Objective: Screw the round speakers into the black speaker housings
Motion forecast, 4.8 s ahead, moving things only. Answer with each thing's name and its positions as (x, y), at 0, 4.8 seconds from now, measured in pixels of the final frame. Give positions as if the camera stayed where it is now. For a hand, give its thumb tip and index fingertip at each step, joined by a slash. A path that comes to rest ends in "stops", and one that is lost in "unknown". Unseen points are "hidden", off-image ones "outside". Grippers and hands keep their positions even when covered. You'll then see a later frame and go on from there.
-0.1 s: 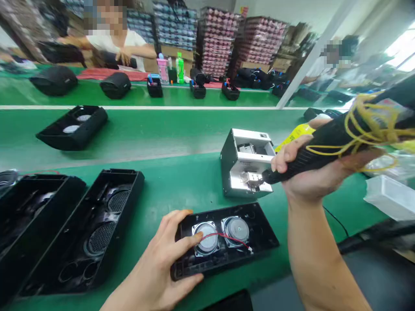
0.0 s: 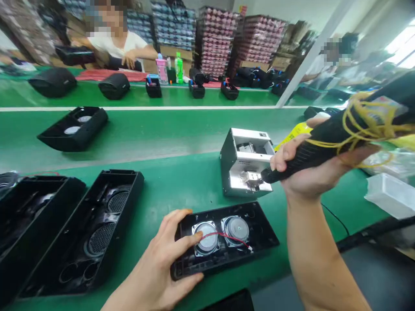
left hand: (191, 266)/(202, 238) (167, 177)/(149, 162)

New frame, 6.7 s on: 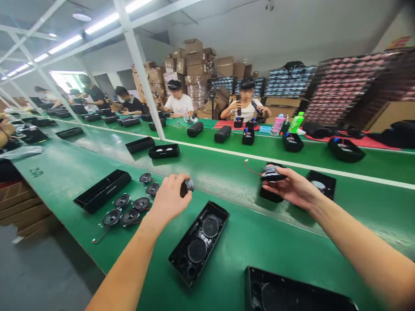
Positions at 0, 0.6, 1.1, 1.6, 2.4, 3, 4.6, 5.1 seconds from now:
round silver speaker: (187, 187) (265, 287) (287, 310) (282, 303) (283, 305) (284, 306) hidden hidden
round silver speaker with red wire: (272, 175) outside outside outside outside outside outside outside
left hand: (192, 192)/(190, 182) (267, 282)/(267, 265) outside/(291, 296) outside/(280, 295) outside/(286, 294) outside/(288, 296) outside outside
right hand: (273, 169)/(265, 170) outside/(345, 292) outside/(325, 305) outside/(313, 301) outside/(318, 305) outside/(317, 306) outside unknown

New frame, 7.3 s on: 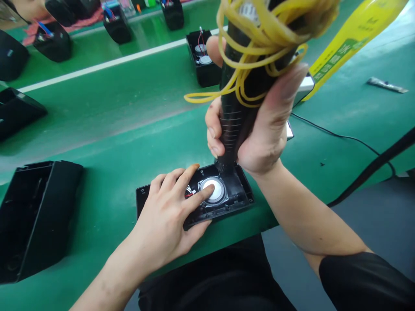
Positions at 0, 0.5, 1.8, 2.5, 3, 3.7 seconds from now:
black electric screwdriver with yellow cord: (250, 69) (238, 51) hidden hidden hidden (178, 115)
left hand: (205, 212)/(211, 189) (204, 214)/(213, 189) (210, 217)/(221, 195) (206, 220)/(218, 195) stops

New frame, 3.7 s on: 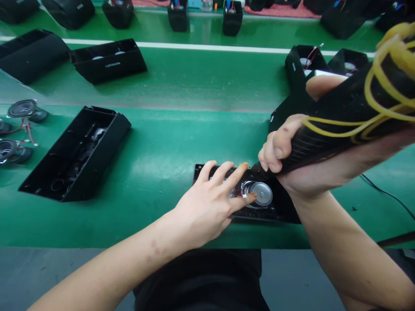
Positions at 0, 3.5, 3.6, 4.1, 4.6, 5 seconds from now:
left hand: (230, 215)/(255, 194) (186, 218)/(191, 181) (198, 221)/(204, 184) (208, 206)/(221, 190) (208, 206)/(223, 190) (210, 209)/(224, 191)

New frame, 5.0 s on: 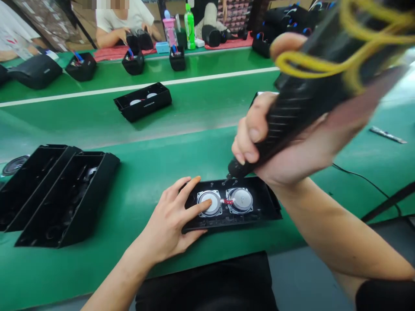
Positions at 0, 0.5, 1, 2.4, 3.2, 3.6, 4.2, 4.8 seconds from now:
black electric screwdriver with yellow cord: (318, 78) (236, 113) (230, 117) outside outside (296, 83) (209, 122) (207, 126)
left hand: (202, 224)/(211, 203) (204, 223)/(211, 202) (203, 222)/(211, 202) (213, 218)/(223, 204) (205, 220)/(220, 206) (210, 226)/(219, 206) stops

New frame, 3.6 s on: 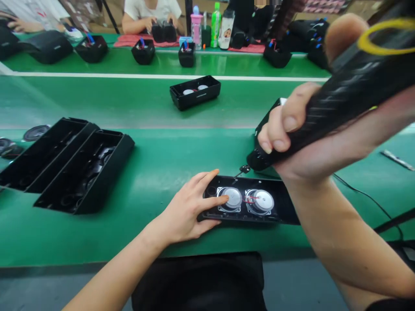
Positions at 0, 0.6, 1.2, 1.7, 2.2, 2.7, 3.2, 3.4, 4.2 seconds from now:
black electric screwdriver with yellow cord: (347, 86) (249, 113) (244, 117) (237, 122) (239, 118) hidden outside outside outside
left hand: (216, 218)/(227, 200) (218, 219)/(228, 199) (218, 218)/(227, 200) (219, 219)/(227, 199) (219, 220)/(226, 199) (201, 211)/(210, 198) (232, 228)/(246, 191) (242, 217)/(256, 192) (230, 215)/(243, 195)

